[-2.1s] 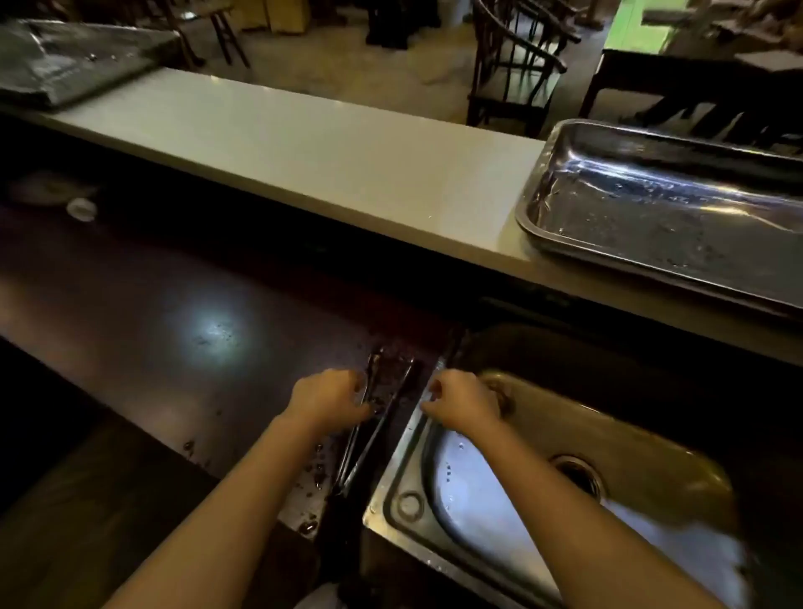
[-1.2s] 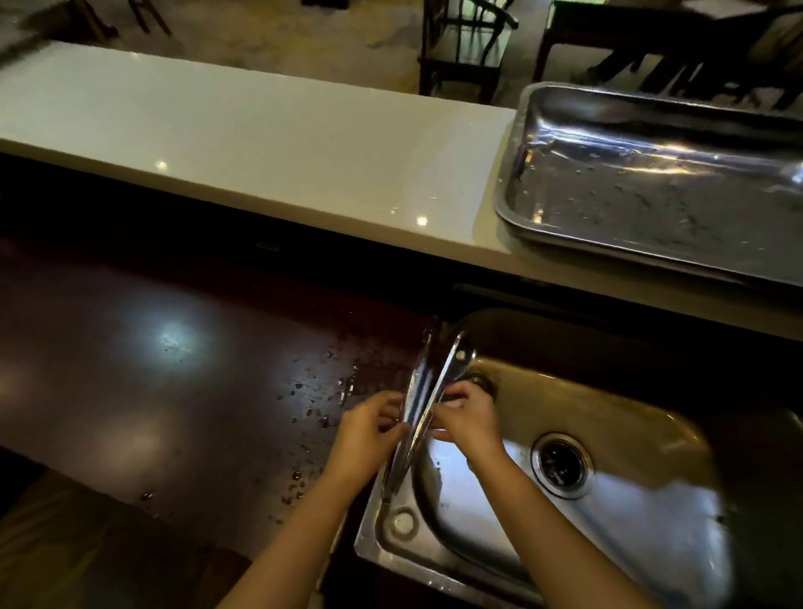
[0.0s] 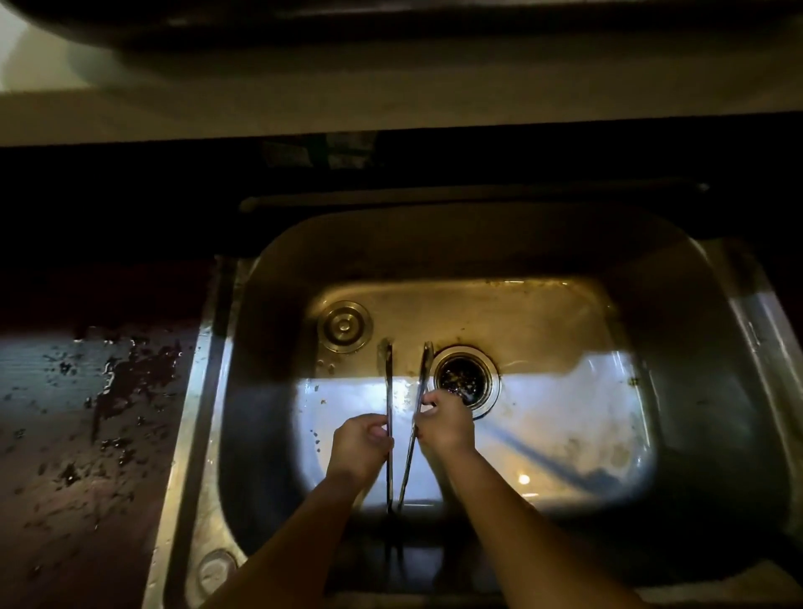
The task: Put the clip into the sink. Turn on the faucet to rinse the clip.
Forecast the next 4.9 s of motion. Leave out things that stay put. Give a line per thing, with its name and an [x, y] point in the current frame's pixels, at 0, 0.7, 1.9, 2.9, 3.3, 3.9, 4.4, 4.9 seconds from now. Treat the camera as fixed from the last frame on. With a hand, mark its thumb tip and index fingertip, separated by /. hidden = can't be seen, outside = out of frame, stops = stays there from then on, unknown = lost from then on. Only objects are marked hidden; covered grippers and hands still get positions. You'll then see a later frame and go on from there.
metal tongs (clip): [403, 421] [408, 420] [408, 420] [408, 420] [403, 426] [418, 402] [539, 467] [660, 505]
left hand: [381, 435]/[395, 425] [498, 476]/[480, 435] [552, 592]/[521, 497] [379, 431]/[369, 426] [387, 443]/[376, 434] [405, 442]/[403, 432] [522, 529]/[524, 494] [613, 573]/[633, 529]
right hand: [414, 415]/[415, 403] [551, 469]/[554, 435] [740, 577]/outside [441, 441]/[452, 454] [408, 437]/[416, 436] [421, 421]/[426, 420] [535, 473]/[534, 452] [675, 486]/[662, 419]

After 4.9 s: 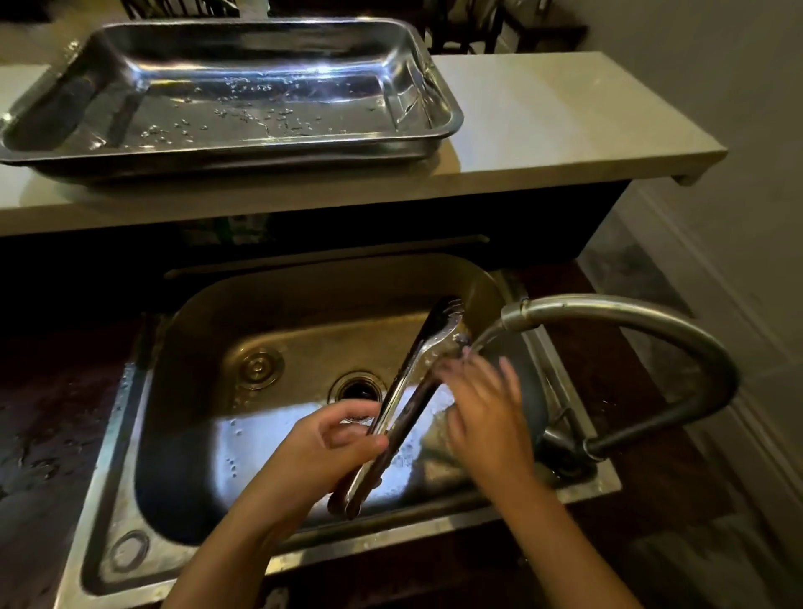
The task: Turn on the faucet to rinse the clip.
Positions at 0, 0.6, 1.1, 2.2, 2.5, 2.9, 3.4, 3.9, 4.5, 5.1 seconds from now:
metal tongs (clip): [404, 396] [420, 375] [441, 334] [447, 393] [424, 390] [428, 388] [437, 386] [416, 334] [444, 378] [433, 416]
left hand: [382, 440]/[388, 410] [404, 430]/[403, 417] [432, 382]/[424, 369] [437, 442]/[436, 446] [404, 434]/[408, 439] [396, 427]/[404, 431] [410, 423]/[417, 426] [428, 367]/[427, 371] [441, 395]/[459, 396] [426, 460]/[439, 469]
right hand: [449, 407]/[436, 367] [447, 446]/[412, 409] [455, 445]/[417, 420] [458, 387]/[449, 371] [462, 442]/[435, 402] [481, 374]/[459, 344] [477, 410]/[448, 371] [471, 402]/[435, 358] [462, 359]/[443, 347] [464, 355]/[468, 354]

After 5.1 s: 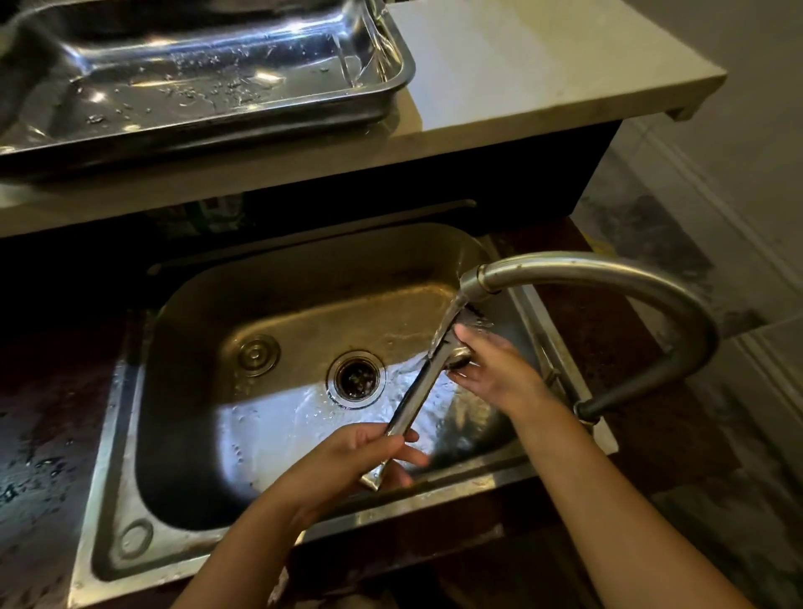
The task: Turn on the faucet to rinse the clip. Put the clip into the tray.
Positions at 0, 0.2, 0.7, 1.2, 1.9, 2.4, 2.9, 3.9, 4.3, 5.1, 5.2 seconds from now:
metal tongs (clip): [420, 392] [412, 396] [395, 385] [407, 381] [403, 401] [406, 402] [441, 350] [445, 360] [438, 361] [431, 358] [423, 363]
faucet lever handle: [556, 387] [556, 387] [556, 387] [556, 387] [556, 387] [556, 387] [556, 387] hidden hidden [564, 413] [562, 414]
left hand: [409, 437]/[425, 444] [392, 443]/[406, 447] [375, 404]/[385, 425] [372, 416]/[371, 383] [397, 409]/[408, 418] [410, 396]/[423, 406] [382, 398]/[393, 405] [432, 403]/[448, 417] [443, 375]/[458, 389] [436, 388]/[450, 399] [432, 399]/[447, 414]
right hand: [450, 328]/[457, 326] [448, 334]/[455, 335] [423, 353]/[453, 335] [445, 330]/[468, 335] [427, 344]/[444, 330] [433, 343]/[454, 328] [486, 293]/[504, 274] [502, 405]/[522, 352] [498, 402]/[538, 338] [500, 431]/[493, 386] [495, 415]/[504, 384]

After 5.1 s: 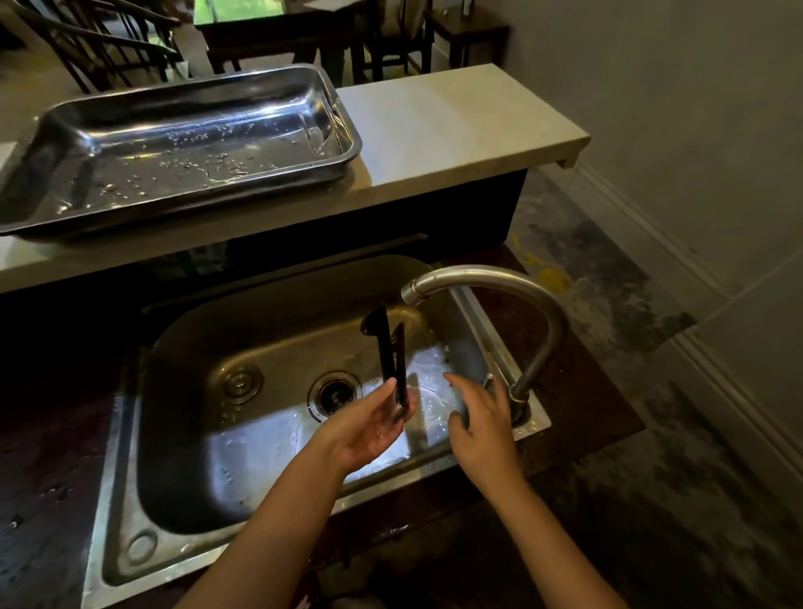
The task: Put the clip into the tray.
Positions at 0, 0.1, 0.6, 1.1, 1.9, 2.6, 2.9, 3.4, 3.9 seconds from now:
metal tongs (clip): [391, 358] [386, 362] [333, 352] [294, 386] [259, 385] [87, 111] [87, 2] [198, 138] [200, 148]
left hand: [398, 382]/[407, 387] [395, 391]/[407, 401] [335, 420]/[330, 426] [286, 407]/[294, 415] [255, 398]/[264, 411] [92, 182]/[89, 122] [85, 44]/[85, 18] [194, 163]/[188, 148] [201, 169]/[195, 160]
right hand: [451, 413]/[444, 378] [445, 400]/[451, 375] [326, 391]/[337, 382] [297, 397]/[299, 393] [266, 387]/[271, 383] [109, 159]/[121, 116] [98, 20]/[111, 18] [207, 148]/[218, 153] [210, 155]/[219, 162]

